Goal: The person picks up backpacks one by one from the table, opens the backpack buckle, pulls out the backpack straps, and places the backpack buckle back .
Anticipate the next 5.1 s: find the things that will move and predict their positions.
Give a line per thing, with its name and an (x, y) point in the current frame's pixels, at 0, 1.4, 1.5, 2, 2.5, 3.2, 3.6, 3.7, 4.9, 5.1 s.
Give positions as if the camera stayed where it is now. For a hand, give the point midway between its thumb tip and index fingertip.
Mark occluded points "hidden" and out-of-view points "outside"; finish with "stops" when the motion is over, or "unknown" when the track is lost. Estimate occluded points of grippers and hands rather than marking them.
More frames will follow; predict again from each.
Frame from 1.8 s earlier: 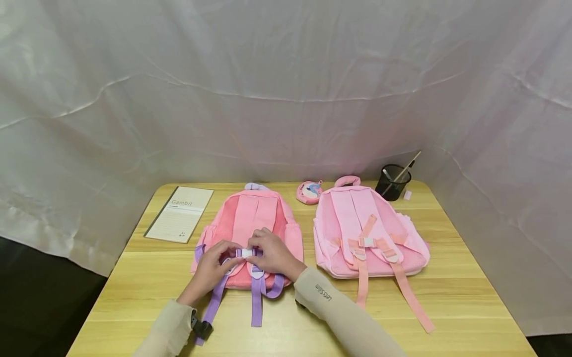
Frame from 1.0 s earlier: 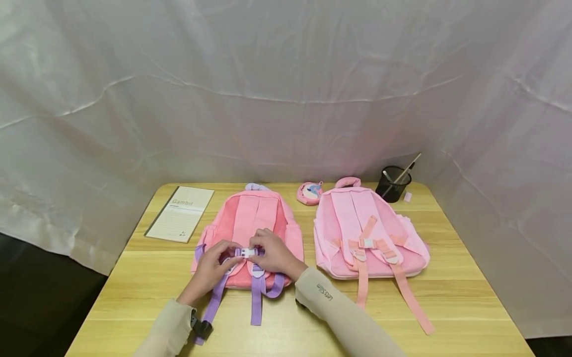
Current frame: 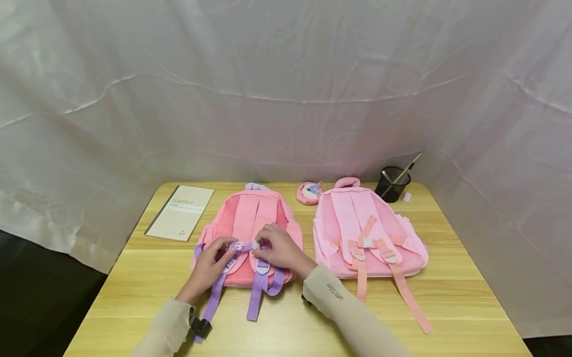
right hand: (255, 249) (246, 244) (246, 244) (246, 242) (245, 243) stops

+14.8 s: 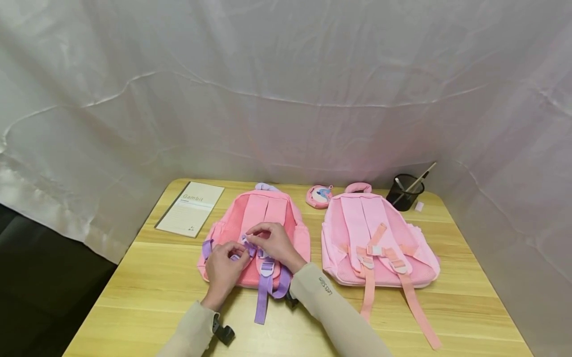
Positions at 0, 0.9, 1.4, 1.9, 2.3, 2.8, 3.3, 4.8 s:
left hand: (249, 252) (244, 238) (241, 238) (241, 238) (241, 238) (242, 239) (246, 243) (248, 242)

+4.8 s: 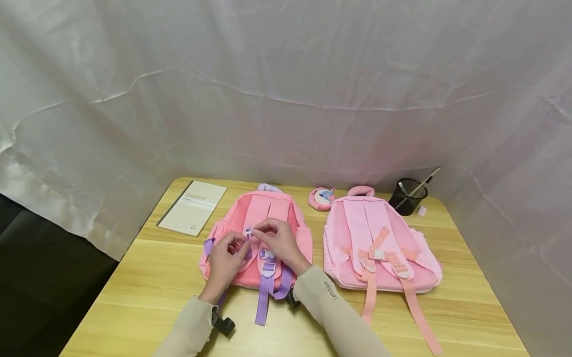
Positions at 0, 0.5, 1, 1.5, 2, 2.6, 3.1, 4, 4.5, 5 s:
right hand: (254, 230) (255, 229) (257, 228) (262, 227) (270, 224) (277, 224) (282, 226) (289, 233) stops

